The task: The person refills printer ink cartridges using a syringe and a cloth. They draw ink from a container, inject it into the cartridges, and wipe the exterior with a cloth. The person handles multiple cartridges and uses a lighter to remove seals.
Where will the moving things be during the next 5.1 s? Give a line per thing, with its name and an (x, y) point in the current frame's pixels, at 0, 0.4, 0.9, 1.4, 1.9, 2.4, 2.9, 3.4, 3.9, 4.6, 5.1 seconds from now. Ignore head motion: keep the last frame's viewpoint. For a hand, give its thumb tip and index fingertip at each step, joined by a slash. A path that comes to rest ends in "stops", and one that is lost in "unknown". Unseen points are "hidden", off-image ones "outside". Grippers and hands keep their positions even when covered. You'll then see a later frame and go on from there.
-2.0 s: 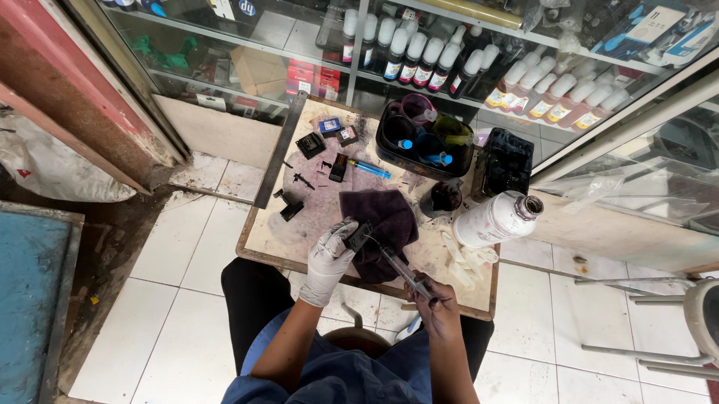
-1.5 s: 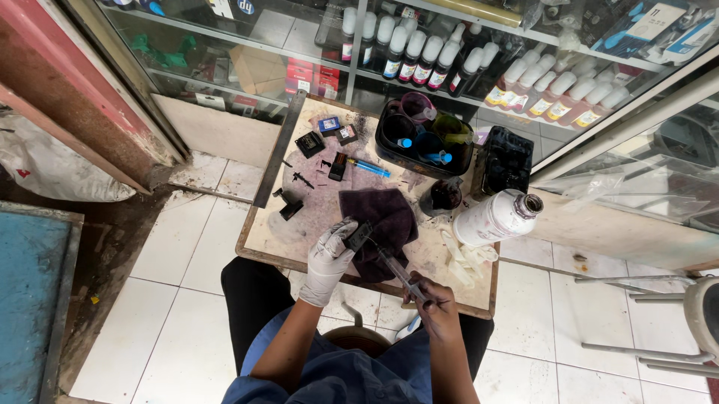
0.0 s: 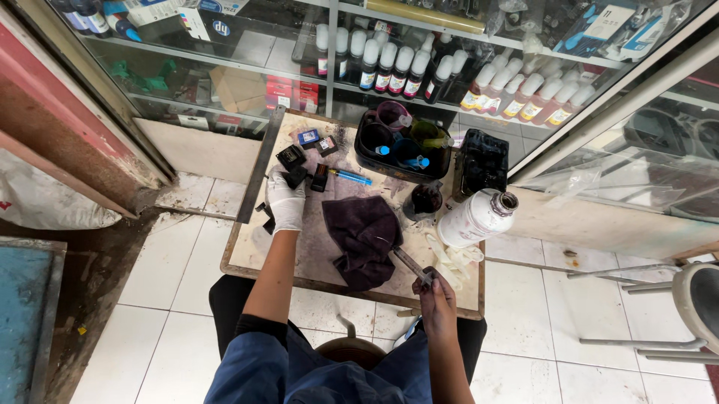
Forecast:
ink-stained clear syringe: (412, 266) (444, 232) (436, 223) (433, 227) stops
black ink cartridge with grey top: (295, 176) (297, 182) (330, 226) stops
left hand: (302, 177)/(282, 168) (303, 190)/(283, 186) (343, 236)/(317, 220) (423, 206)/(419, 225) (433, 211)/(427, 220) (433, 210)/(425, 218) (434, 210)/(426, 217) (433, 210)/(421, 216) (431, 208)/(422, 219) (443, 205)/(431, 212) (443, 207)/(432, 212)
right hand: (436, 281)/(428, 271) (456, 253)/(458, 240) (440, 232)/(445, 223) (431, 229)/(435, 220) (431, 232)/(439, 228) (431, 236)/(436, 227) (433, 240)/(436, 227) (432, 239)/(433, 222) (432, 228)/(439, 218) (432, 234)/(436, 221) (430, 239)/(433, 226)

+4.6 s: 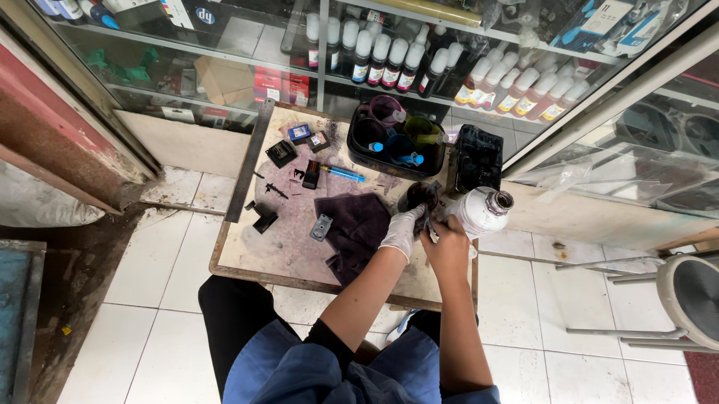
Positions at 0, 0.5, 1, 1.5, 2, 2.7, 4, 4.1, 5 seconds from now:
ink-stained clear syringe: (430, 228) (429, 227) (429, 231) (424, 228) (411, 266) (403, 282) (400, 284) (400, 285) (392, 286)
black ink cartridge with grey top: (321, 227) (321, 227) (321, 227) (321, 227) (318, 233) (340, 251) stops
left hand: (437, 201)/(425, 208) (437, 203)/(425, 208) (426, 201)/(419, 207) (411, 216)/(406, 219) (328, 235)/(312, 225) (336, 255)/(331, 243) stops
right hand: (426, 231)/(431, 218) (424, 236)/(428, 224) (424, 241)/(427, 221) (424, 258)/(432, 234) (443, 305)/(421, 278) (458, 308)/(413, 288) (451, 310)/(409, 288) (448, 312)/(408, 292) (434, 316)/(404, 300)

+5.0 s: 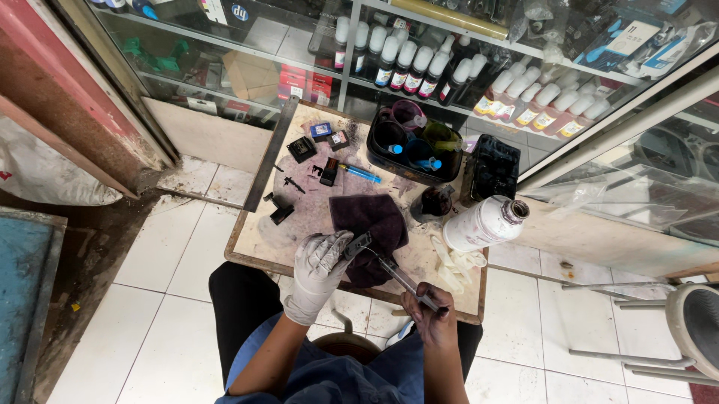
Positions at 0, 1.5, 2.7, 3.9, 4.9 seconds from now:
ink-stained clear syringe: (406, 281) (448, 252) (441, 230) (438, 234) (433, 230)
black ink cartridge with grey top: (357, 245) (299, 169) (302, 177) stops
left hand: (351, 250)/(349, 238) (305, 173)/(279, 167) (436, 207)/(430, 219) (436, 209)/(427, 217) (436, 214)/(428, 224)
right hand: (445, 312)/(416, 296) (457, 270)/(452, 262) (434, 226)/(445, 220) (434, 232)/(438, 230) (416, 244)/(429, 221)

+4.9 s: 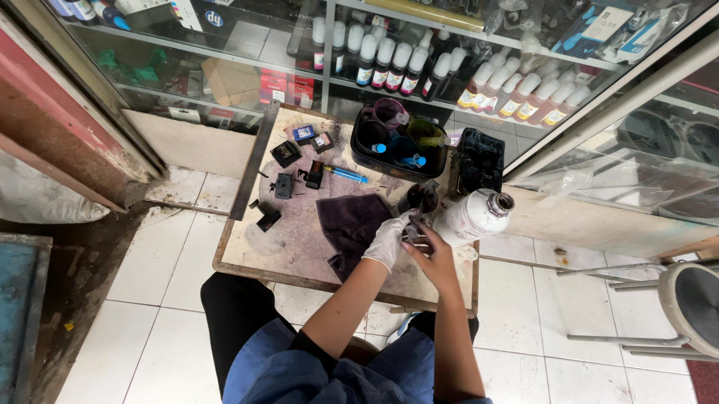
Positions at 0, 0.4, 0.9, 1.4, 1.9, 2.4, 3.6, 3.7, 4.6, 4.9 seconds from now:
ink-stained clear syringe: (418, 228) (419, 237) (405, 249) (401, 251) (400, 251) (403, 251) (396, 232) (400, 223) (418, 202) (418, 202)
black ink cartridge with grey top: (283, 185) (283, 185) (297, 191) (344, 232) (346, 232) (347, 233) (283, 173) (288, 176) stops
left hand: (422, 211)/(416, 221) (323, 194)/(291, 177) (306, 196)/(290, 187) (353, 234)/(342, 220) (354, 236)/(345, 220) (347, 226)/(348, 215) (291, 179)/(269, 177) (293, 184)/(274, 179) (337, 251)/(333, 228) (342, 262)/(341, 229)
right hand: (402, 243)/(414, 219) (409, 261)/(417, 239) (428, 264)/(410, 251) (451, 261)/(414, 257) (445, 260)/(412, 257) (446, 262)/(415, 258) (394, 250)/(387, 240) (400, 245)/(394, 234) (424, 237)/(442, 220) (390, 258)/(396, 239)

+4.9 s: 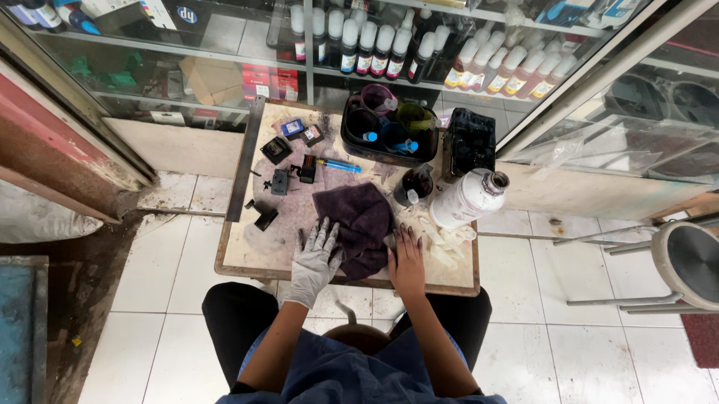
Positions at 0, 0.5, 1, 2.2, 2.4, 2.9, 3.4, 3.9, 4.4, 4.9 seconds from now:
blue lighter: (340, 165) (340, 165) (340, 165) (340, 165) (340, 165) (340, 165) (340, 165) (335, 165) (355, 172) (346, 160)
black ink cartridge with orange strip: (308, 168) (308, 168) (308, 168) (308, 168) (308, 168) (308, 168) (311, 163) (313, 146) (321, 142) (329, 138)
left hand: (341, 257)/(337, 224) (338, 251)/(335, 222) (338, 262)/(334, 233) (341, 244)/(337, 215) (342, 243)/(336, 215) (329, 226)/(329, 218) (312, 166)/(301, 164) (322, 151)/(303, 144) (337, 151)/(322, 138) (280, 184)/(270, 177)
right hand: (388, 248)/(393, 229) (386, 255)/(391, 235) (385, 263)/(391, 242) (387, 244)/(390, 225) (387, 243)/(390, 227) (394, 243)/(393, 233) (362, 231)/(356, 224) (340, 175)/(343, 161) (352, 181)/(360, 176) (348, 179)/(354, 170)

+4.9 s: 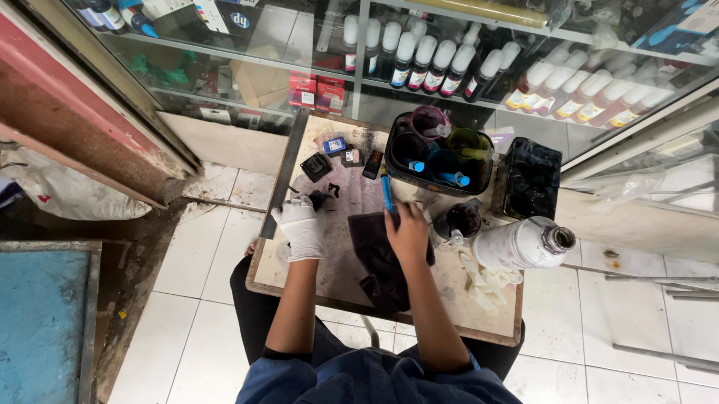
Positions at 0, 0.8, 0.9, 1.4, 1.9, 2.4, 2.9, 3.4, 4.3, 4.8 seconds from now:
black ink cartridge with grey top: (315, 201) (404, 191) (406, 196) stops
dark purple cloth: (382, 264) (397, 261) (397, 259) (365, 236) (351, 211) (369, 246) (379, 261) (372, 254) (328, 227) (357, 267)
blue lighter: (388, 193) (369, 186) (369, 186) (369, 186) (369, 186) (369, 186) (385, 205) (325, 215) (270, 224) (281, 225)
left hand: (316, 207)/(306, 198) (412, 201)/(392, 185) (404, 200)/(383, 182) (311, 234)/(282, 207) (310, 235)/(285, 209) (303, 236)/(275, 215) (382, 221)/(377, 203) (330, 227)/(321, 222) (283, 238)/(278, 239) (291, 236)/(285, 238)
right hand: (387, 210)/(394, 200) (392, 274)/(405, 267) (404, 261)/(407, 254) (339, 223)/(340, 201) (316, 205)/(311, 183) (342, 237)/(345, 224) (390, 240)/(384, 237) (410, 220)/(396, 212) (318, 214)/(309, 193) (348, 248)/(344, 246)

